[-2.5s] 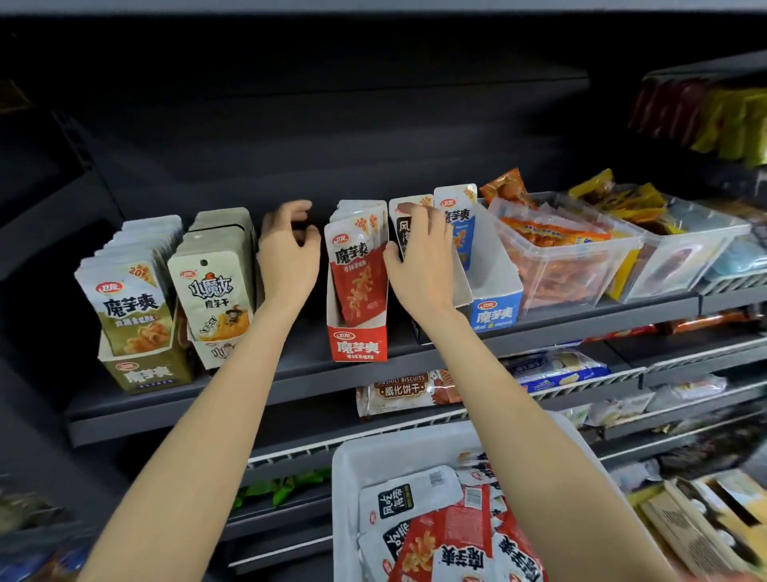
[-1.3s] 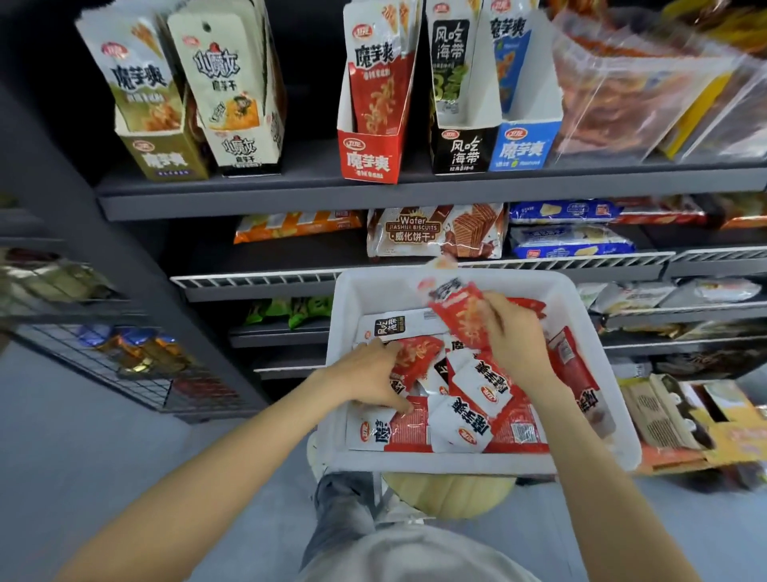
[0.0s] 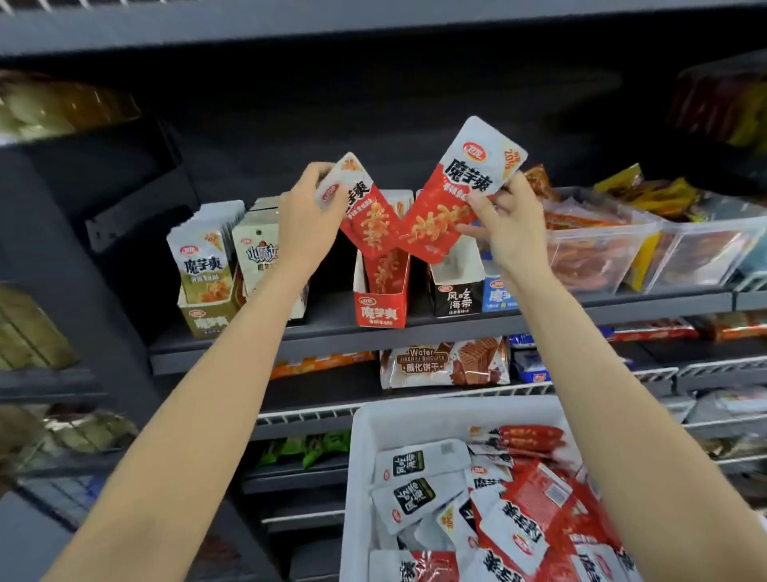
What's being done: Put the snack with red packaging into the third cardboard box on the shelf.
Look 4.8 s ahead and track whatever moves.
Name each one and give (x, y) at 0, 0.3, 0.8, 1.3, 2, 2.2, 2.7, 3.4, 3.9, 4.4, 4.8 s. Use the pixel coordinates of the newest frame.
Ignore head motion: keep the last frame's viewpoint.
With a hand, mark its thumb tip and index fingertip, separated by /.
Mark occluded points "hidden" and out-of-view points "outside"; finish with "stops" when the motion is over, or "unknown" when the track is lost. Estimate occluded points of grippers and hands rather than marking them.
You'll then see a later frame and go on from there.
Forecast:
red snack packet: (366, 210) (382, 262) hidden hidden hidden hidden hidden hidden hidden hidden hidden
red snack packet: (459, 192) (403, 203) (381, 253) (381, 253) (381, 253) (381, 253) (381, 253) (381, 253) (381, 253) hidden hidden
red snack packet: (413, 568) (413, 568) (413, 568) (413, 568) (422, 581) (424, 561) (412, 481) (403, 356) (365, 194) (374, 257) hidden
red snack packet: hidden hidden hidden hidden (520, 502) (524, 497) (524, 470) (492, 336) (445, 212) (404, 200) (381, 260)
left hand: (343, 182)/(339, 174) (365, 216)/(364, 210) (351, 225)/(347, 200) (422, 408)/(432, 401) (437, 573)/(439, 526) (423, 521)/(423, 506) (394, 437)/(404, 426) (399, 302)/(391, 311) (352, 168)/(341, 201) (362, 224)/(359, 213) (345, 232)/(343, 213)
right hand: (474, 192)/(480, 176) (419, 193)/(423, 180) (408, 221)/(418, 200) (478, 417)/(471, 409) (529, 536)/(503, 479) (529, 487)/(520, 476) (533, 438)/(523, 445) (507, 311)/(495, 318) (466, 207)/(473, 202) (423, 195)/(431, 193) (412, 223)/(428, 204)

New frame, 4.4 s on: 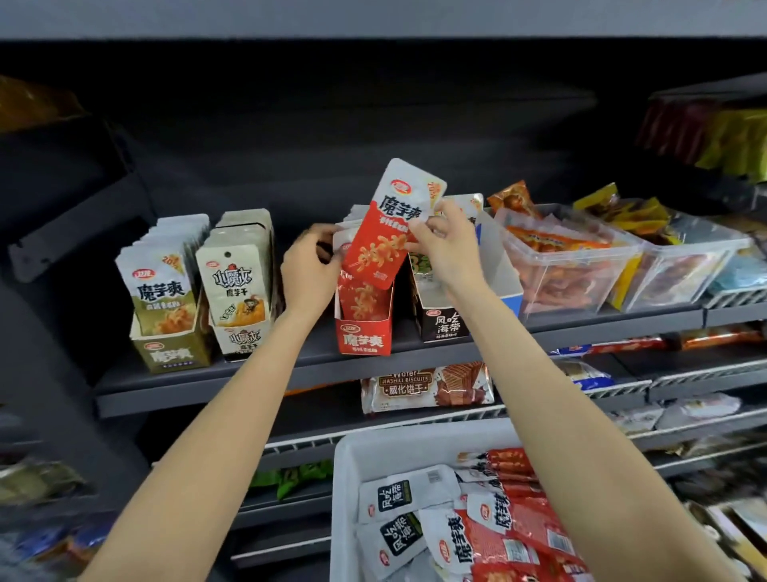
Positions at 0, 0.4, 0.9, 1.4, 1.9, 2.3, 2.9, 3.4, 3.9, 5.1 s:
red snack packet: (393, 224) (369, 289) (369, 289) (369, 289) (369, 289) (369, 289) (369, 289) hidden hidden hidden
red snack packet: (476, 542) (476, 542) (476, 542) (475, 546) (451, 536) (396, 459) (334, 231) (362, 281) hidden hidden
red snack packet: (518, 521) (518, 521) (518, 521) (509, 515) (521, 499) (505, 447) (455, 237) (396, 221) (362, 273) (362, 273)
red snack packet: hidden hidden hidden hidden hidden (490, 542) (490, 542) (490, 542) (490, 542) (500, 518)
left hand: (343, 244)/(339, 232) (327, 255)/(323, 234) (424, 454)/(425, 441) (429, 550)/(449, 516) (420, 484)/(413, 482) (380, 420)/(379, 411) (304, 203)/(298, 206) (341, 258)/(330, 247) (315, 260)/(308, 239) outside/(470, 562)
right hand: (411, 217)/(419, 214) (397, 244)/(413, 223) (470, 455)/(460, 447) (529, 539)/(501, 492) (524, 498)/(525, 477) (505, 415)/(505, 413) (478, 237)/(484, 234) (418, 218)/(422, 217) (391, 254)/(400, 230) (471, 543)/(491, 492)

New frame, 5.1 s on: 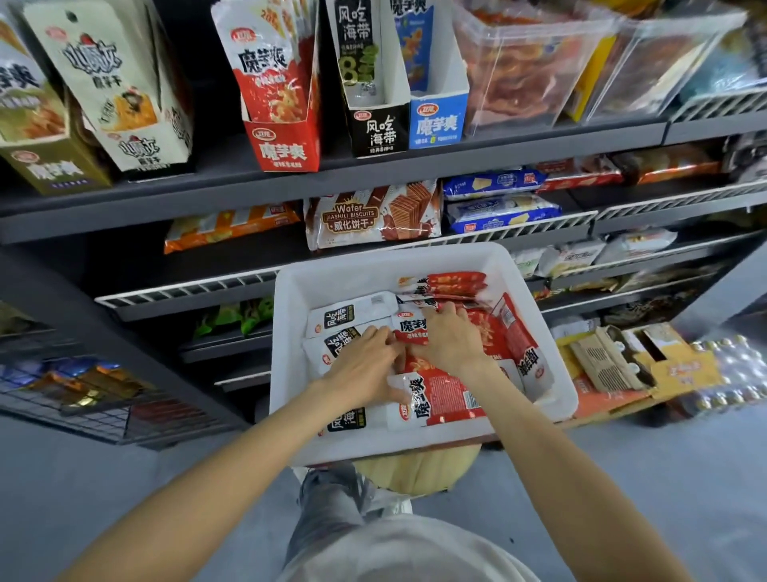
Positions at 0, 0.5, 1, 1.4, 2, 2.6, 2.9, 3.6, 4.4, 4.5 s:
red snack packet: (434, 397) (386, 367) (370, 313) (245, 64) (256, 42) hidden hidden hidden hidden hidden
red snack packet: (431, 326) (455, 319) (438, 266) (396, 90) outside (280, 64) stops
left hand: (416, 396)/(401, 358) (364, 332)/(358, 318) (333, 320)/(358, 297) (224, 13)/(209, 49) outside/(235, 13) (218, 25)/(215, 8) (232, 96)/(243, 92) (406, 381)/(403, 336) (461, 347)/(444, 314) (459, 350)/(447, 317)
right hand: (404, 346)/(427, 309) (454, 298)/(462, 289) (458, 243)/(454, 239) (431, 70)/(428, 72) outside (309, 50)/(326, 36) (350, 133)/(345, 110) (444, 396)/(435, 346) (456, 383)/(454, 353) (463, 376)/(458, 349)

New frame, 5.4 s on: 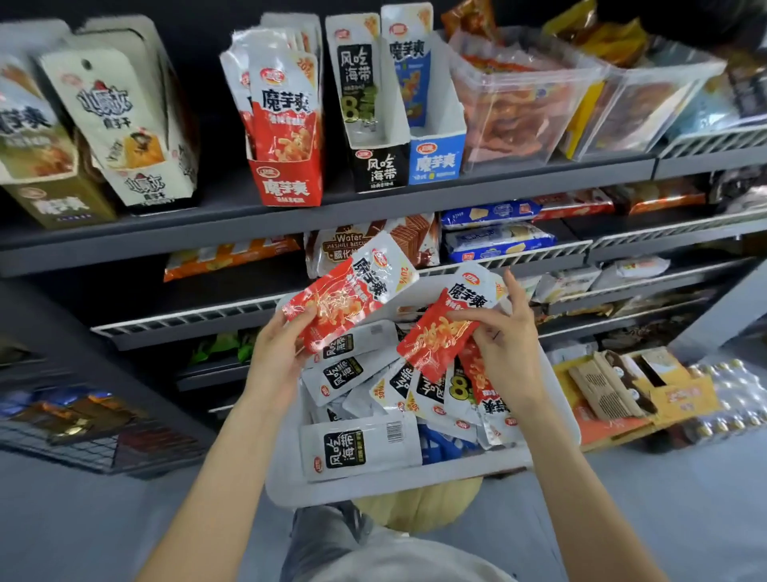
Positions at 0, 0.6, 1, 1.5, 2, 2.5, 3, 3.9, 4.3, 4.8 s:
red snack packet: (351, 292) (186, 38) (249, 55) hidden hidden hidden hidden hidden hidden hidden
red snack packet: (451, 319) (347, 116) (321, 24) (281, 87) (275, 110) (275, 110) (275, 110) (275, 110) (275, 110) hidden
red snack packet: hidden hidden hidden hidden hidden hidden (439, 330) (333, 320) (280, 243) (244, 52)
red snack packet: (485, 390) (485, 390) hidden hidden hidden (469, 362) (447, 363) (454, 327) (398, 275) (354, 100)
left hand: (316, 307)/(315, 298) (226, 87)/(211, 61) (268, 121)/(236, 51) (269, 146)/(251, 90) (267, 175)/(270, 166) (416, 331)/(417, 310) (425, 332)/(425, 325) (323, 282)/(320, 280) (270, 215)/(255, 201) (224, 18)/outside
right hand: (479, 326)/(450, 313) (365, 133)/(344, 94) (345, 54)/(357, 3) (300, 101)/(287, 60) (376, 214)/(366, 200) (458, 358)/(475, 337) (445, 385)/(436, 347) (461, 315)/(458, 314) (426, 271)/(430, 266) (407, 89)/(410, 72)

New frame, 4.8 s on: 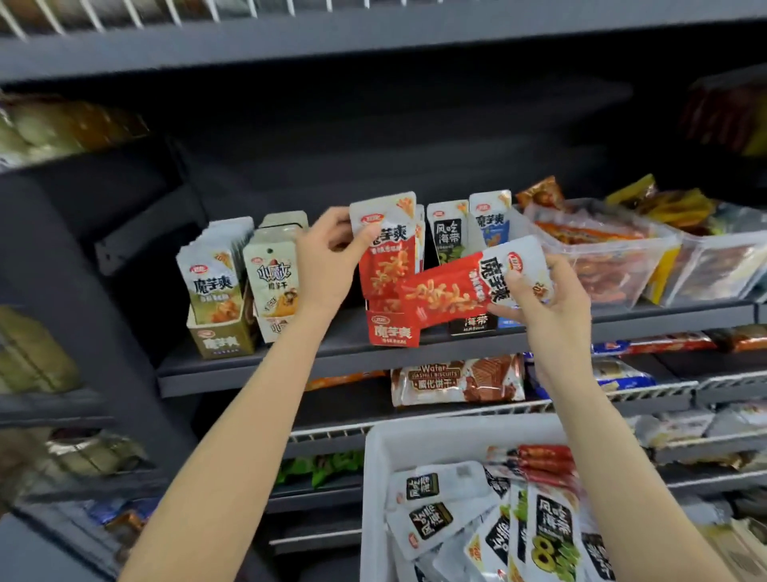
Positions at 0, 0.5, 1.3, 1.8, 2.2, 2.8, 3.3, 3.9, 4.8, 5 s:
red snack packet: (386, 246) (392, 281) hidden hidden hidden hidden hidden hidden hidden hidden
red snack packet: (476, 284) (429, 232) (392, 276) (392, 274) (392, 274) (392, 274) (392, 274) hidden hidden hidden
red snack packet: hidden hidden hidden hidden (524, 474) (489, 445) (445, 439) (377, 258) (378, 266) hidden
red snack packet: hidden hidden hidden hidden (543, 454) (544, 421) (528, 374) (508, 258) (414, 251) (394, 268)
left hand: (376, 226)/(368, 216) (369, 259)/(377, 255) (363, 261)/(367, 252) (436, 357)/(442, 351) (510, 476)/(510, 441) (477, 409)/(472, 408) (416, 420)/(404, 392) (355, 237)/(347, 238) (371, 265)/(374, 258) (365, 265)/(371, 260)
right hand: (512, 270)/(515, 259) (450, 209)/(467, 204) (392, 260)/(404, 239) (509, 410)/(505, 383) (570, 486)/(557, 460) (565, 434)/(567, 441) (533, 395)/(531, 378) (511, 277)/(513, 266) (432, 259)/(439, 244) (409, 275)/(416, 259)

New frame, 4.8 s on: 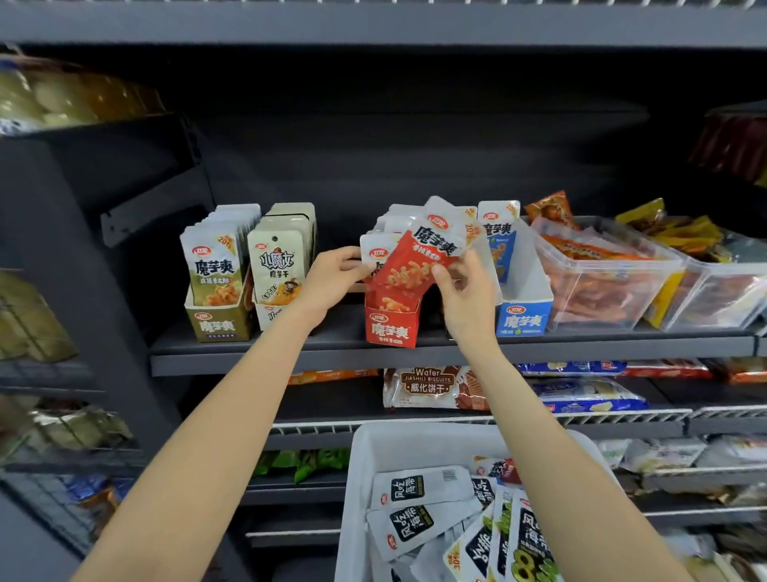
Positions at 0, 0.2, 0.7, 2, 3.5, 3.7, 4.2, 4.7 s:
red snack packet: (418, 252) (397, 268) (397, 273) (382, 267) hidden hidden hidden hidden
red snack packet: (495, 468) (495, 468) (495, 468) (531, 471) (390, 281) (392, 246) (397, 261) (384, 256)
red snack packet: hidden hidden hidden (552, 525) (475, 328) (463, 288) (474, 272) (417, 267)
left hand: (374, 263)/(378, 255) (368, 262)/(375, 257) (368, 266)/(369, 260) (494, 446)/(496, 442) (377, 228)/(377, 228) (386, 218)/(379, 212) (400, 288)/(402, 253) (378, 255)/(383, 252)
right hand: (436, 261)/(444, 247) (411, 275)/(419, 261) (411, 283)/(425, 266) (587, 546)/(572, 523) (484, 328)/(478, 321) (475, 291)/(469, 286) (478, 281)/(477, 269) (428, 273)/(432, 262)

